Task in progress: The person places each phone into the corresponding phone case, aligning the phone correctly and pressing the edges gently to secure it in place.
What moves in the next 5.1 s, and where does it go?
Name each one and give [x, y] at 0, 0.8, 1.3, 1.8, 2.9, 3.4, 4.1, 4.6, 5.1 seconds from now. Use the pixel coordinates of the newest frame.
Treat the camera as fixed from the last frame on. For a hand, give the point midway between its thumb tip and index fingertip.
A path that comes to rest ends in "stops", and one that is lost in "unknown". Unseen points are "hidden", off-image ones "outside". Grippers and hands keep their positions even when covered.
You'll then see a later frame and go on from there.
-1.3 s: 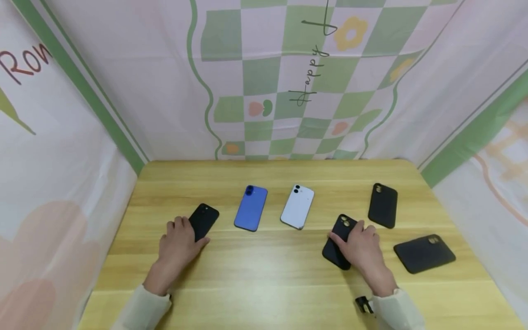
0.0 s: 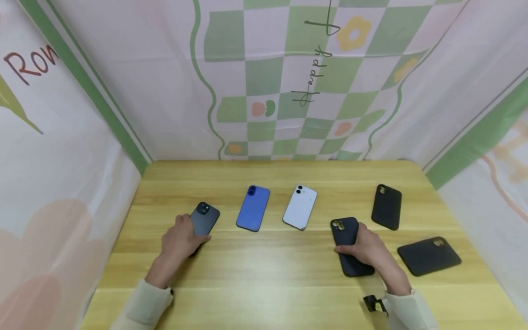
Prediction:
black phone: [200, 226] [202, 231] [213, 223] [239, 225] [267, 242] [267, 248] [265, 232] [263, 229] [261, 227]
black phone case: [351, 247] [357, 241] [344, 227] [321, 210] [273, 206] [268, 213] [265, 223] [263, 226] [261, 227]
left hand: [209, 229] [213, 225] [224, 217] [247, 214] [266, 209] stops
right hand: [359, 236] [365, 231] [355, 216] [340, 200] [290, 194] [281, 199] [278, 210] [279, 215] [286, 202]

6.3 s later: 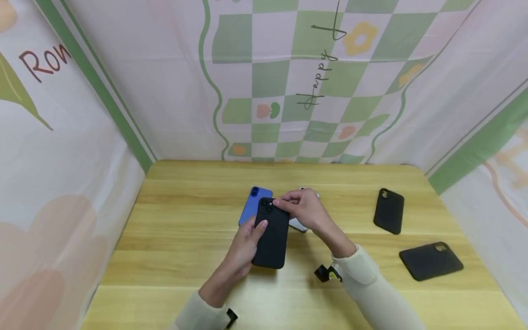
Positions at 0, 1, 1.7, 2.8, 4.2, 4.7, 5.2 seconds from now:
black phone: [271, 233] [272, 235] [275, 232] [265, 215] [269, 225] [264, 212] [261, 207]
black phone case: [271, 233] [272, 235] [275, 232] [265, 215] [269, 225] [264, 212] [261, 207]
left hand: [279, 220] [282, 222] [281, 224] [271, 208] [275, 216] [269, 203] [264, 200]
right hand: [286, 203] [289, 206] [291, 205] [286, 218] [292, 228] [295, 215] [297, 210]

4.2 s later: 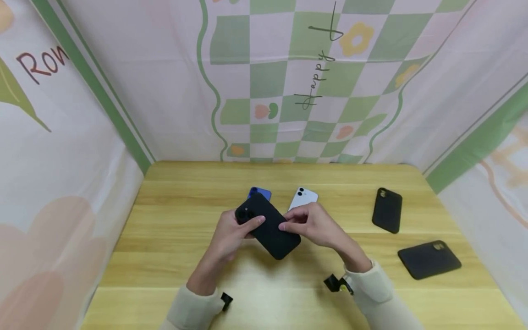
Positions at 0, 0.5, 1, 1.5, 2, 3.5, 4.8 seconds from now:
black phone: [268, 225] [263, 212] [260, 207] [262, 209] [264, 213] [266, 216] [262, 218]
black phone case: [268, 225] [263, 212] [260, 207] [262, 209] [264, 213] [266, 216] [262, 218]
left hand: [274, 216] [268, 204] [263, 200] [265, 203] [267, 206] [266, 209] [261, 210]
right hand: [291, 228] [294, 215] [295, 210] [298, 210] [302, 211] [308, 217] [294, 228]

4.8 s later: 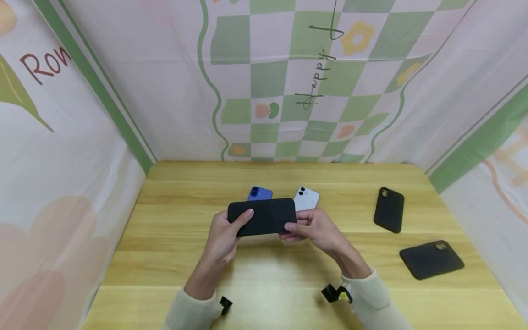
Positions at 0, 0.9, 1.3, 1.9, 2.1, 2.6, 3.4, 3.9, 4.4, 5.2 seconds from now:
black phone: [262, 217] [260, 209] [259, 205] [259, 224] [258, 236] [251, 273] [249, 277] stops
black phone case: [262, 217] [260, 209] [259, 205] [259, 224] [258, 236] [251, 273] [249, 277] stops
left hand: [262, 210] [262, 205] [264, 208] [264, 222] [263, 233] [258, 266] [257, 268] [251, 272] [250, 274] [249, 260]
right hand: [295, 227] [292, 221] [288, 220] [285, 225] [278, 235] [270, 270] [271, 276] stops

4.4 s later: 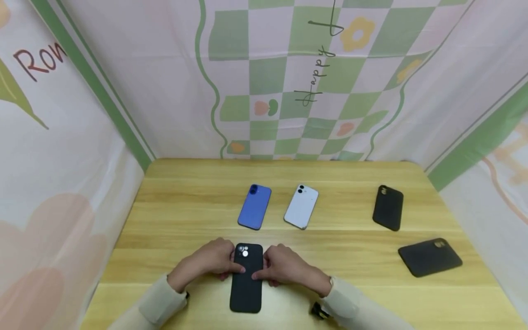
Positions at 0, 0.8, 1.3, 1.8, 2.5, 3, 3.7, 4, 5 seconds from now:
left hand: [249, 272] [248, 258] [246, 225] [248, 212] [262, 206] [267, 208] [268, 209] [268, 207] [267, 195]
right hand: [270, 278] [271, 277] [296, 255] [352, 206] [399, 206] [398, 209] [399, 209] [398, 210] [400, 202]

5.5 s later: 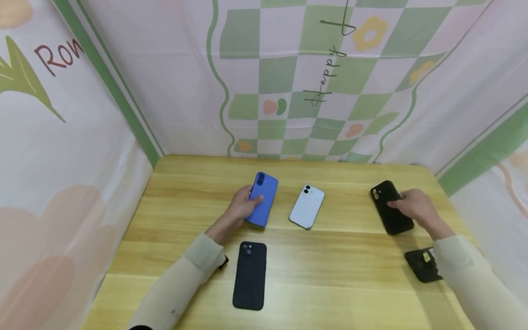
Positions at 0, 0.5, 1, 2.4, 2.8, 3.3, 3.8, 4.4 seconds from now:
blue phone: [261, 200] [262, 201] [268, 205] [280, 231] [282, 232] [281, 210] stops
black phone case: [392, 207] [379, 198] [348, 191] [286, 196] [282, 199] [281, 205] stops
left hand: [272, 192] [271, 193] [278, 196] [282, 188] [285, 190] [284, 192] stops
right hand: [407, 206] [393, 198] [359, 189] [299, 189] [296, 193] [294, 198] [298, 199] [306, 188]

